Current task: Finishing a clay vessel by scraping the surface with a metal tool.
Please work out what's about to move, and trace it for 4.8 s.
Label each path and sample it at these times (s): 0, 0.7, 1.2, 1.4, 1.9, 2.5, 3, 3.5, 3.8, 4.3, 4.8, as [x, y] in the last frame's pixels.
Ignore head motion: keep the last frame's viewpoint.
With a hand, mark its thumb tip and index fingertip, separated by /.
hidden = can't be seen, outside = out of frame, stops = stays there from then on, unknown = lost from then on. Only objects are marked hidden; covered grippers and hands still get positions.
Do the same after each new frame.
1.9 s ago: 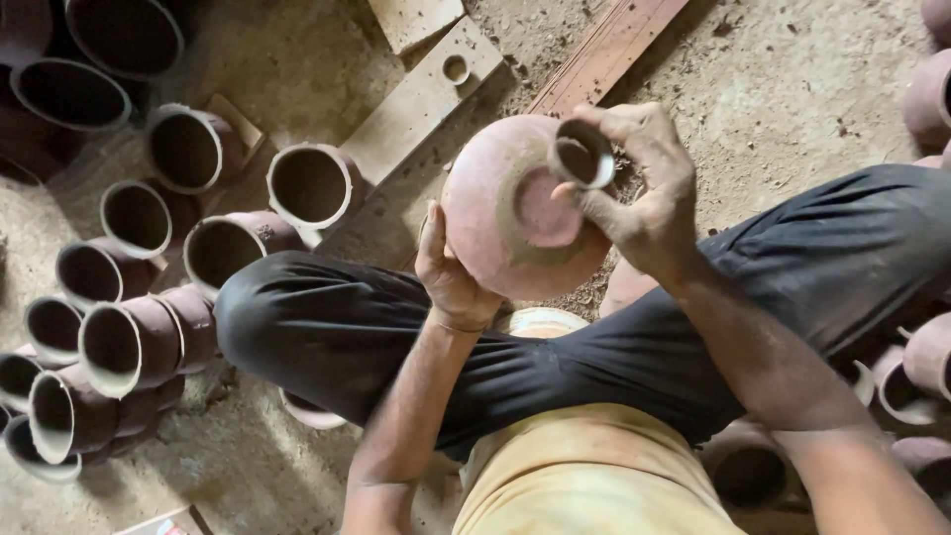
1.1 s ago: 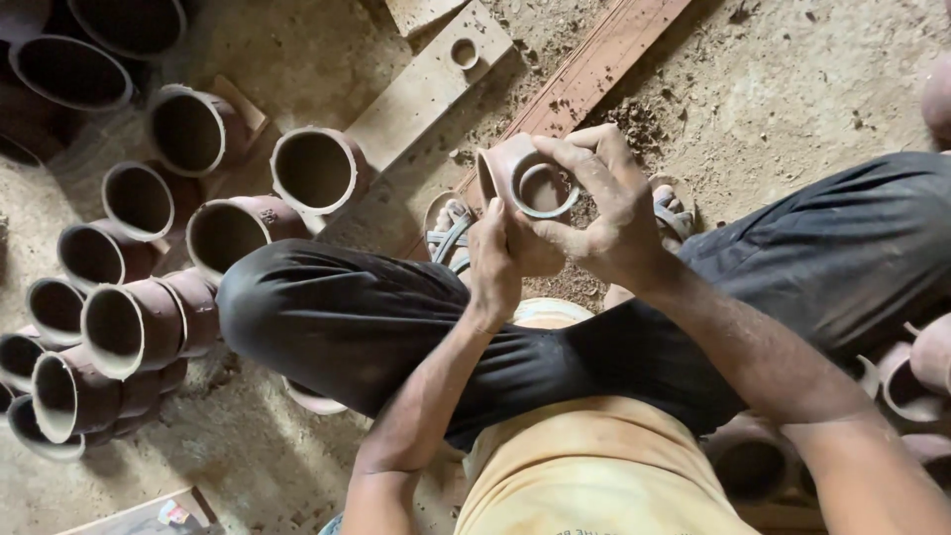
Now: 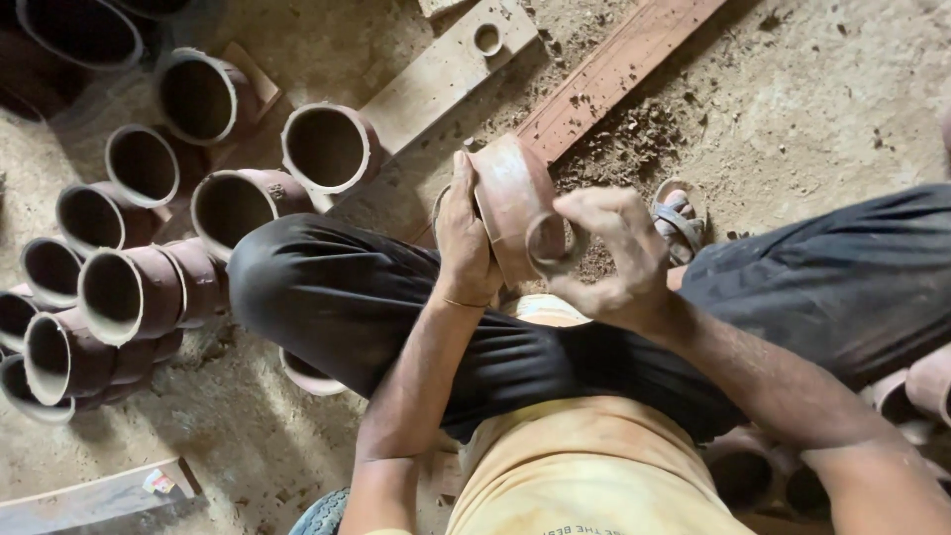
reddish clay pot with recessed base: [514, 208] [510, 205] [513, 204] [515, 198] [509, 211] [511, 218] [511, 208] [547, 205] [554, 217] [583, 219] [562, 240]
metal ring scraper: [556, 242] [563, 282] [553, 284] [552, 252] [557, 277] [558, 281] [552, 254] [639, 160] [602, 156] [622, 137] [610, 138]
left hand: [449, 157]/[501, 151] [440, 159]/[492, 143] [438, 162]/[493, 145] [443, 161]/[495, 146] [444, 165]/[494, 151] [447, 165]/[495, 154] [445, 167]/[505, 151] [491, 216]/[498, 177] [513, 250]/[549, 244] [550, 250]/[545, 282] [519, 224]/[518, 265]
right hand: [540, 255]/[560, 214] [544, 307]/[563, 248] [543, 316]/[570, 247] [530, 282]/[569, 226] [542, 292]/[556, 241] [525, 296]/[540, 296] [519, 276]/[562, 213] [664, 156]/[642, 153] [621, 149]/[584, 146] [648, 129]/[626, 139] [606, 144]/[596, 125]

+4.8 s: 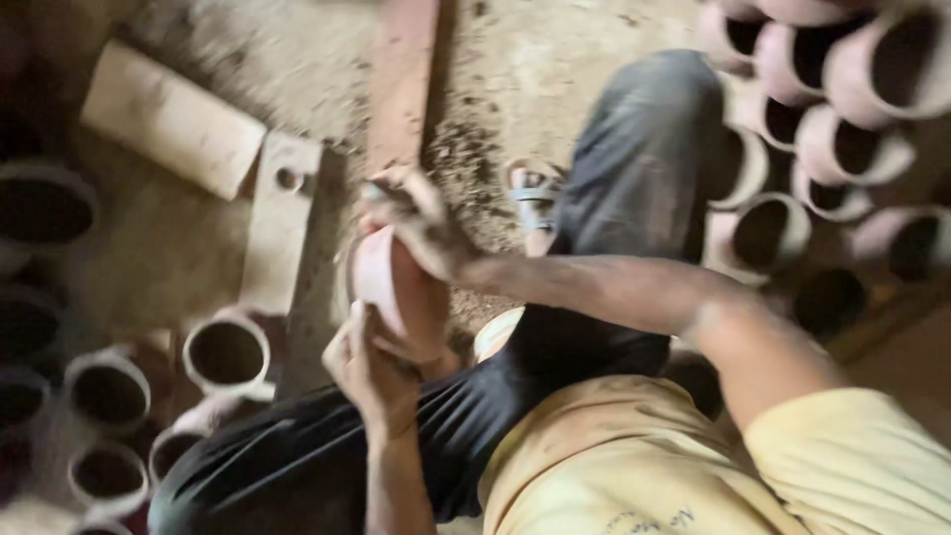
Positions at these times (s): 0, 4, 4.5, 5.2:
reddish clay pot with recessed base: [401, 294] [790, 199] [818, 191] hidden
metal ring scraper: [380, 193] [796, 231] [798, 176] hidden
right hand: [374, 203]/[368, 188] [790, 221]/[787, 229] [788, 165]/[774, 160] [829, 42]/[777, 53]

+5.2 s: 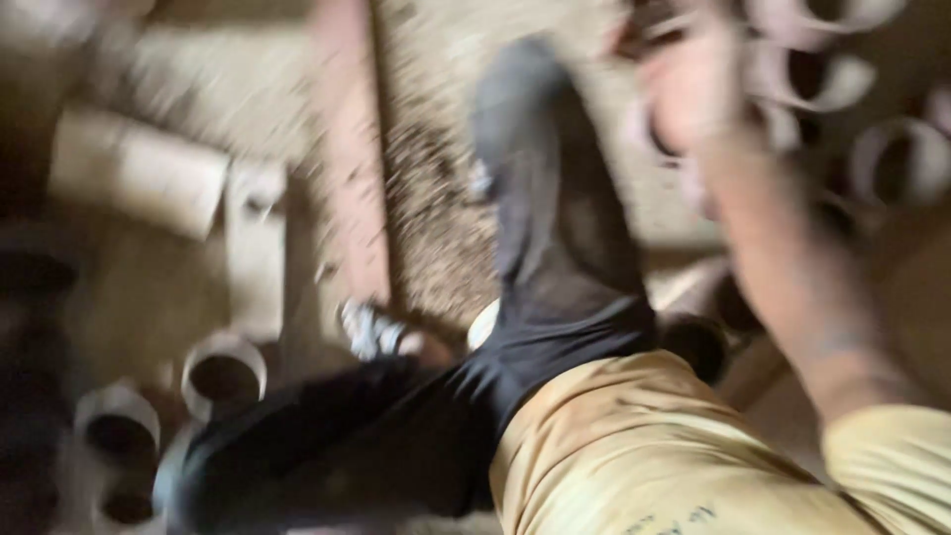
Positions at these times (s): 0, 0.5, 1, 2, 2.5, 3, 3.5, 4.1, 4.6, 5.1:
metal ring scraper: hidden hidden [391, 206] [384, 78] [376, 101] [414, 113] [383, 108] [437, 140] [411, 97] [409, 117]
reddish clay pot with pale rim: hidden [60, 380] [260, 275] [381, 139] [396, 153] [395, 151] [392, 161] [403, 167] [402, 161] [394, 159]
left hand: [74, 276]/[82, 257] [148, 278]/[154, 274] [275, 278]/[281, 298] [352, 153]/[324, 140] [371, 164]/[352, 136] [364, 173]/[348, 146] [364, 154]/[354, 138] [390, 196]/[363, 181] [386, 191]/[358, 186] [361, 179]/[349, 153]
right hand: outside/[650, 4] [403, 170]/[405, 164] [404, 236]/[386, 225] [370, 86]/[373, 71] [375, 124]/[366, 106] [403, 129]/[406, 104] [383, 140]/[369, 119] [419, 148]/[431, 122] [402, 92]/[407, 82] [402, 137]/[395, 113]

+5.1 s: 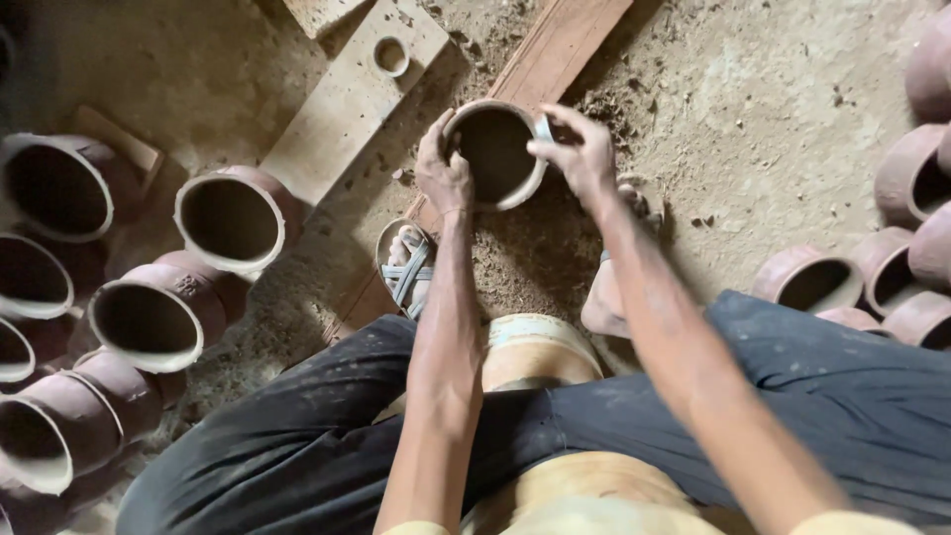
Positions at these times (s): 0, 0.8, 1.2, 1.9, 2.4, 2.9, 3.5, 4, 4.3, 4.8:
metal ring scraper: [550, 132] [501, 83] [552, 114] [548, 98] [537, 105] [562, 167] [526, 94] [556, 127] [557, 104] [472, 98]
reddish clay pot with pale rim: [495, 155] [503, 158] [504, 146] [497, 145] [506, 158] [480, 128] [490, 144] [489, 148] stops
left hand: [442, 153]/[446, 114] [462, 147]/[461, 111] [454, 144]/[458, 103] [456, 158]/[438, 125] [458, 164]/[452, 122] [459, 157]/[427, 154] [457, 179]/[434, 132] stops
right hand: [528, 151]/[535, 112] [491, 92]/[496, 53] [532, 139]/[539, 99] [526, 106]/[549, 66] [527, 133]/[522, 92] [547, 166]/[567, 148] [516, 122]/[515, 81] [539, 141]/[546, 107] [546, 110]/[564, 79] [478, 138]/[454, 103]

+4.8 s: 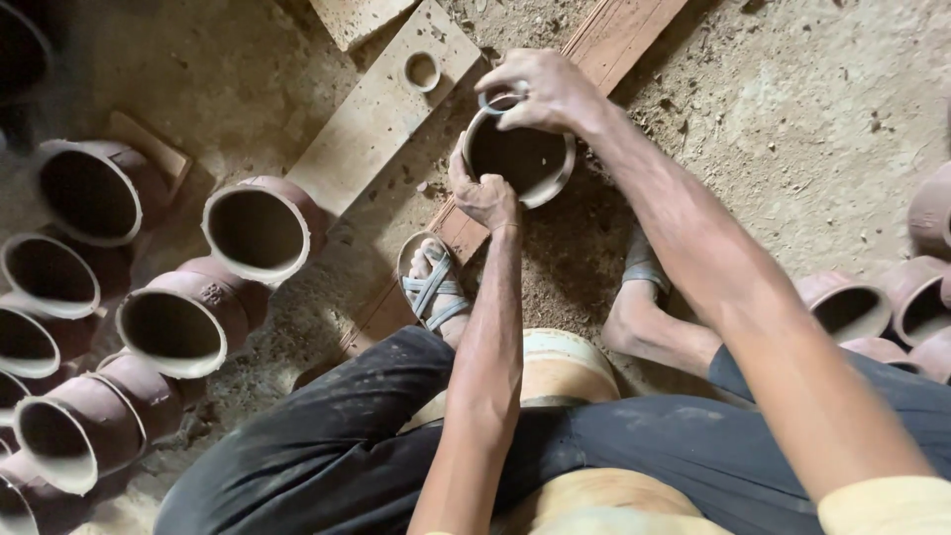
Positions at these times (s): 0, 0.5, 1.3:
metal ring scraper: [501, 98] [561, 206] [581, 156]
right hand: [505, 138]/[482, 103] [537, 207]/[568, 190] [556, 167]/[579, 132]

